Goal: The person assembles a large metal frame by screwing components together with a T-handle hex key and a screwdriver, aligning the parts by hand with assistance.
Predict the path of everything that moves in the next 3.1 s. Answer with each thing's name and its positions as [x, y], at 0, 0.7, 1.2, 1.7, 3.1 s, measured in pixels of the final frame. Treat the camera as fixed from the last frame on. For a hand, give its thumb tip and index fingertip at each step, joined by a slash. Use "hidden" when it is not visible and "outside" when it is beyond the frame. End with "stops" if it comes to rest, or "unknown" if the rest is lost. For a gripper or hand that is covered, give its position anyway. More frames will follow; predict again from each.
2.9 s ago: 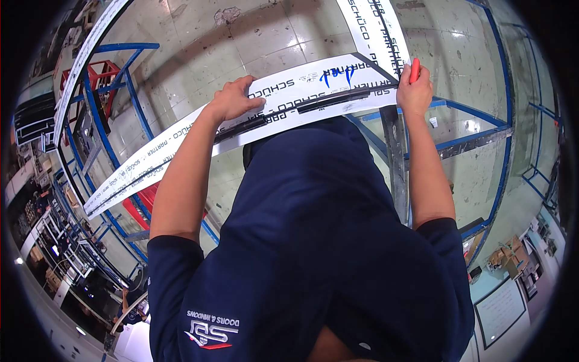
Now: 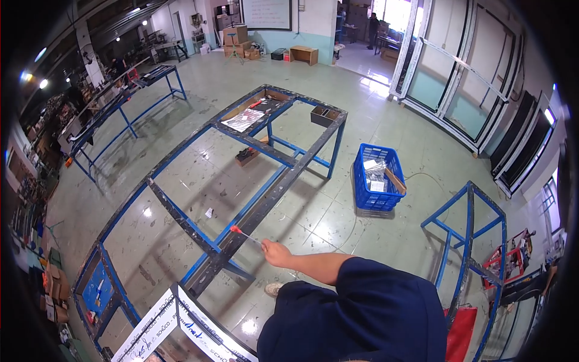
red T-handle hex key: [242, 233] [261, 252] [272, 261] [291, 259] hidden
black metal window sash with white film: [204, 335] [204, 335] [211, 345] [211, 354] hidden

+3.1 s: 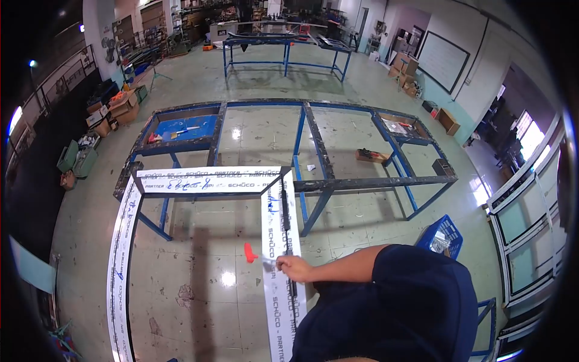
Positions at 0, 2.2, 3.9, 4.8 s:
black metal window sash with white film: hidden [285, 133] hidden [308, 280]

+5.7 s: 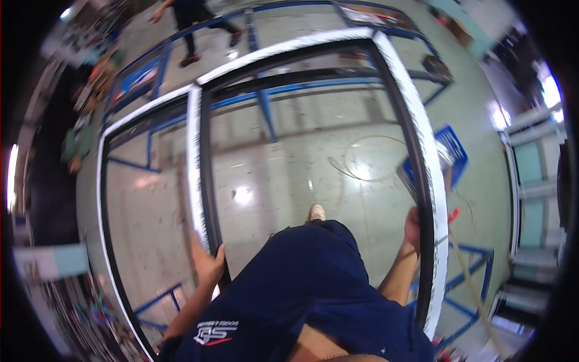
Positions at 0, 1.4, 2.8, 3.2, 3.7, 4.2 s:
red T-handle hex key: [451, 220] [337, 188] [164, 118] [175, 126] stops
black metal window sash with white film: [206, 199] [209, 189] [199, 125] stops
left hand: [221, 248]/[194, 232] [222, 247]/[197, 240] [156, 119]/[160, 119] [166, 126]/[169, 125] [159, 131]/[164, 126] [161, 132]/[162, 127]
right hand: [435, 213]/[432, 210] [343, 206]/[343, 210] [169, 119]/[174, 120] [181, 126]/[185, 123] stops

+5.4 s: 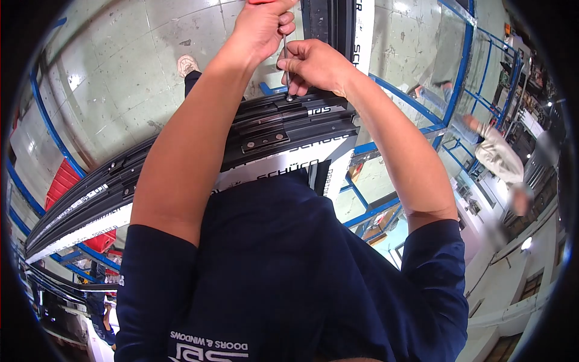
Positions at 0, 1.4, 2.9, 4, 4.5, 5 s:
red T-handle hex key: [285, 36] [155, 69] [140, 81] [135, 75] [81, 116] [88, 116]
left hand: outside/[292, 1] [136, 26]/[154, 20] [130, 35]/[127, 45] [113, 38]/[128, 32] [60, 89]/[70, 84] [71, 82]/[77, 83]
right hand: [278, 62]/[285, 72] [151, 95]/[164, 101] [141, 107]/[158, 107] [136, 105]/[150, 108] [89, 143]/[100, 143] [95, 139]/[105, 141]

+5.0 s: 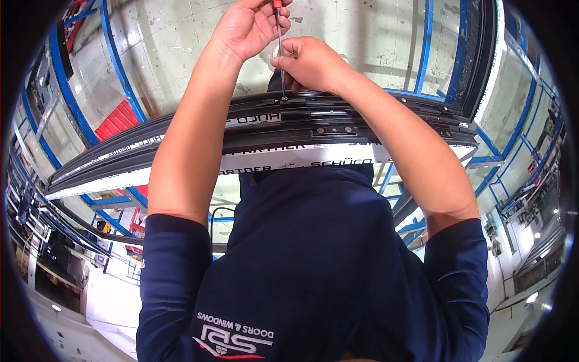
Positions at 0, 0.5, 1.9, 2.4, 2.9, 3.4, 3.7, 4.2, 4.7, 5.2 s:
red T-handle hex key: [279, 32] [277, 34] [145, 72] [65, 230] [21, 186] [29, 163] [37, 163] [39, 164] [40, 165] [43, 172]
left hand: outside outside [136, 160]/[129, 132] [74, 234]/[66, 234] [55, 214]/[50, 216] [55, 186]/[55, 183] stops
right hand: [272, 60]/[290, 69] [271, 63]/[286, 70] [198, 144]/[184, 129] [70, 242]/[68, 217] [21, 190]/[21, 183] [23, 159]/[24, 160] [31, 160]/[32, 160] [34, 161]/[33, 161] stops

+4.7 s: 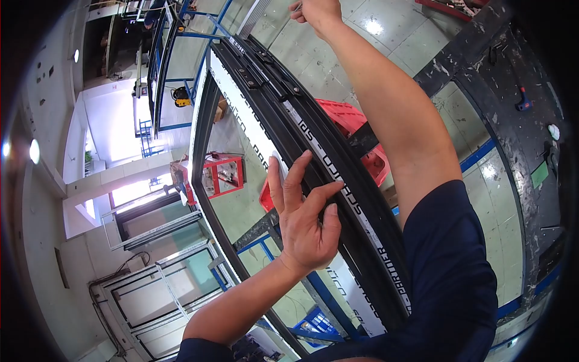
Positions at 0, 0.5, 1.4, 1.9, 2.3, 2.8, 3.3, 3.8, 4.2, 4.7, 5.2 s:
red T-handle hex key: [295, 11] [279, 25] [320, 33] [343, 41] [345, 41] [360, 34] outside outside outside outside outside
black metal window sash with white film: [344, 276] [344, 276] [344, 276] [344, 276] [344, 276] [344, 276] [344, 276] [344, 276] outside outside outside
left hand: [330, 208]/[337, 188] [331, 209]/[337, 190] [329, 208]/[337, 191] [329, 207]/[337, 192] [328, 205]/[336, 190] [327, 204]/[335, 190] [311, 164]/[311, 146] outside outside outside outside
right hand: outside outside outside [355, 17]/[349, 7] [358, 19]/[352, 9] [366, 15]/[365, 3] outside outside outside outside outside

